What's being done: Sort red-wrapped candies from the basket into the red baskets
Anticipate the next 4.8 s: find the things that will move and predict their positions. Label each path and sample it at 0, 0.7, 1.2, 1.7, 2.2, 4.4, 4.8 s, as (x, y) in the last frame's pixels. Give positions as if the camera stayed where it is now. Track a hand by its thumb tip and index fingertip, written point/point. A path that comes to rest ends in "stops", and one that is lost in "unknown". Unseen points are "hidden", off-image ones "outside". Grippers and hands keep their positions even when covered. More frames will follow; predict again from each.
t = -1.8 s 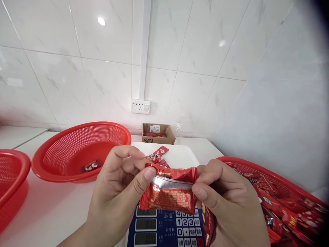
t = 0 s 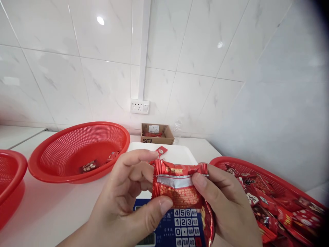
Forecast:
shiny red candy with silver seam: (179, 183) (179, 183) (179, 181) (168, 157) (166, 159) (174, 160) (174, 160)
dark red candy with gold lettering: (208, 223) (205, 220) (205, 218) (197, 206) (199, 213) (190, 184) (188, 183)
red plastic basket: (80, 152) (80, 152) (80, 152) (80, 152) (80, 152) (9, 224) outside
left hand: (168, 194)/(158, 156) (167, 196)/(157, 158) (168, 192)/(159, 155) (159, 160)/(162, 151) (161, 162)/(153, 171) (7, 166)/(29, 145) (28, 166)/(44, 161)
right hand: (192, 170)/(182, 176) (188, 165)/(174, 173) (187, 164)/(174, 171) (177, 166)/(171, 160) (172, 174)/(168, 175) (180, 154)/(176, 154) (178, 154)/(174, 154)

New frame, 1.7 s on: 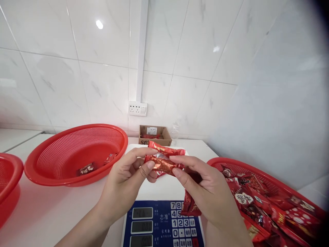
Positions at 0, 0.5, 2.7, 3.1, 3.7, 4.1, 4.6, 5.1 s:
shiny red candy with silver seam: (164, 158) (162, 160) (171, 161) stops
dark red candy with gold lettering: (190, 204) (192, 211) (186, 184) (184, 184) (184, 183) (191, 183) (210, 169) (210, 168)
red plastic basket: (77, 155) (77, 155) (5, 225) outside hidden hidden hidden hidden
red plastic basket: (9, 184) (9, 184) (9, 184) (9, 184) (96, 157) (92, 154) (93, 152) (117, 158)
left hand: (155, 161)/(158, 152) (157, 163)/(149, 171) (2, 169)/(26, 148) (24, 169)/(41, 164) (53, 157)/(52, 151) (56, 149)/(54, 144) (57, 144)/(52, 141) (119, 142)/(116, 131)
right hand: (173, 166)/(166, 161) (167, 174)/(164, 175) (176, 155)/(173, 155) (174, 155)/(171, 155) (175, 155)/(171, 155) (183, 153)/(178, 154) (232, 143)/(224, 136) (235, 144)/(230, 138)

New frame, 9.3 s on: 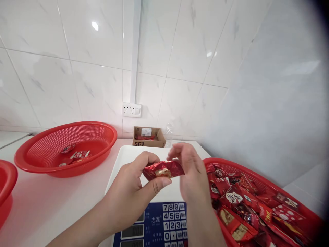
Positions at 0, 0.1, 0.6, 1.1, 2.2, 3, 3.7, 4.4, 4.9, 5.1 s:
dark red candy with gold lettering: (163, 169) (160, 170) (148, 174) (149, 168) (156, 168) stops
left hand: (168, 175)/(163, 172) (166, 175)/(157, 175) (146, 156)/(137, 180) (140, 152)/(142, 181) (152, 172)/(159, 163) (151, 180)/(149, 167) (146, 183)/(140, 185) (147, 184)/(139, 181) (146, 183)/(139, 180) (144, 182)/(139, 176)
right hand: (186, 147)/(170, 152) (179, 154)/(168, 167) (157, 159)/(154, 186) (159, 158)/(157, 183) (160, 171)/(158, 164) (160, 176)/(160, 170) (163, 178)/(164, 183) (162, 177)/(164, 180) (160, 180)/(161, 181) (158, 183)/(162, 179)

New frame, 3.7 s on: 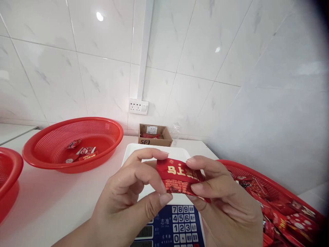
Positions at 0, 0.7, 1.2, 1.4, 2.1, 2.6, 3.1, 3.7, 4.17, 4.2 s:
dark red candy with gold lettering: (179, 178) (179, 177) (179, 177) (178, 176) (177, 174) (175, 176) (179, 182) (174, 191) (175, 187) (175, 186)
left hand: (169, 191)/(167, 196) (170, 193)/(165, 190) (168, 191)/(166, 190) (166, 189)/(167, 186) (166, 177)/(166, 159) (165, 177)/(164, 153) (170, 182)/(165, 155) (165, 173)/(162, 198) (160, 174)/(174, 181) (159, 175)/(174, 181)
right hand: (187, 185)/(194, 194) (185, 184)/(192, 190) (182, 187)/(190, 192) (181, 191)/(191, 189) (179, 185)/(193, 159) (179, 190)/(195, 162) (192, 170)/(190, 191) (197, 174)/(205, 212) (196, 184)/(185, 190) (195, 185)/(184, 188)

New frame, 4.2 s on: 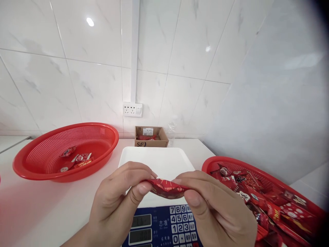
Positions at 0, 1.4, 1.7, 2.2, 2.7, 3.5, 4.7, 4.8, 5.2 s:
dark red candy with gold lettering: (168, 188) (157, 166) (155, 162) stops
red and gold biscuit packet: hidden (248, 227) (248, 227) (248, 227) (239, 214) (160, 184) (159, 218) (159, 222) (151, 198)
left hand: (149, 178)/(163, 183) (163, 183)/(165, 174) (157, 175)/(157, 161) (151, 175)/(151, 160) (155, 186)/(158, 166) (151, 177)/(152, 173) (164, 226)/(175, 204) (164, 231)/(176, 205) (156, 201)/(168, 182)
right hand: (182, 186)/(172, 190) (173, 174)/(167, 159) (219, 216)/(207, 194) (267, 232)/(243, 206) (240, 208)/(235, 210) (166, 186)/(163, 180) (159, 192)/(174, 203) (160, 195)/(174, 207) (152, 202)/(155, 193)

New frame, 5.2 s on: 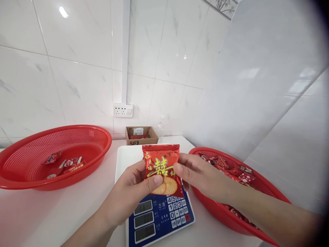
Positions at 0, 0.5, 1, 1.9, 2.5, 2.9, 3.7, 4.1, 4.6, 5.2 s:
red and gold biscuit packet: (163, 170) (162, 180) (158, 181) (160, 176) (162, 174) (163, 174) (164, 178) (166, 190) (169, 184) (172, 188)
left hand: (166, 174)/(170, 162) (147, 156)/(161, 161) (153, 159)/(161, 163) (152, 160)/(170, 172) (137, 153)/(141, 159) (175, 194)/(174, 165) (162, 177)/(168, 162) (156, 176)/(157, 166) (173, 206)/(181, 174) (173, 209)/(182, 174)
right hand: (163, 174)/(161, 173) (162, 193)/(152, 190) (163, 207)/(151, 195) (166, 205)/(164, 196) (167, 196)/(173, 195) (170, 207)/(165, 195) (177, 182)/(178, 183) (174, 186)/(163, 176) (174, 178)/(161, 168) (170, 198)/(156, 172)

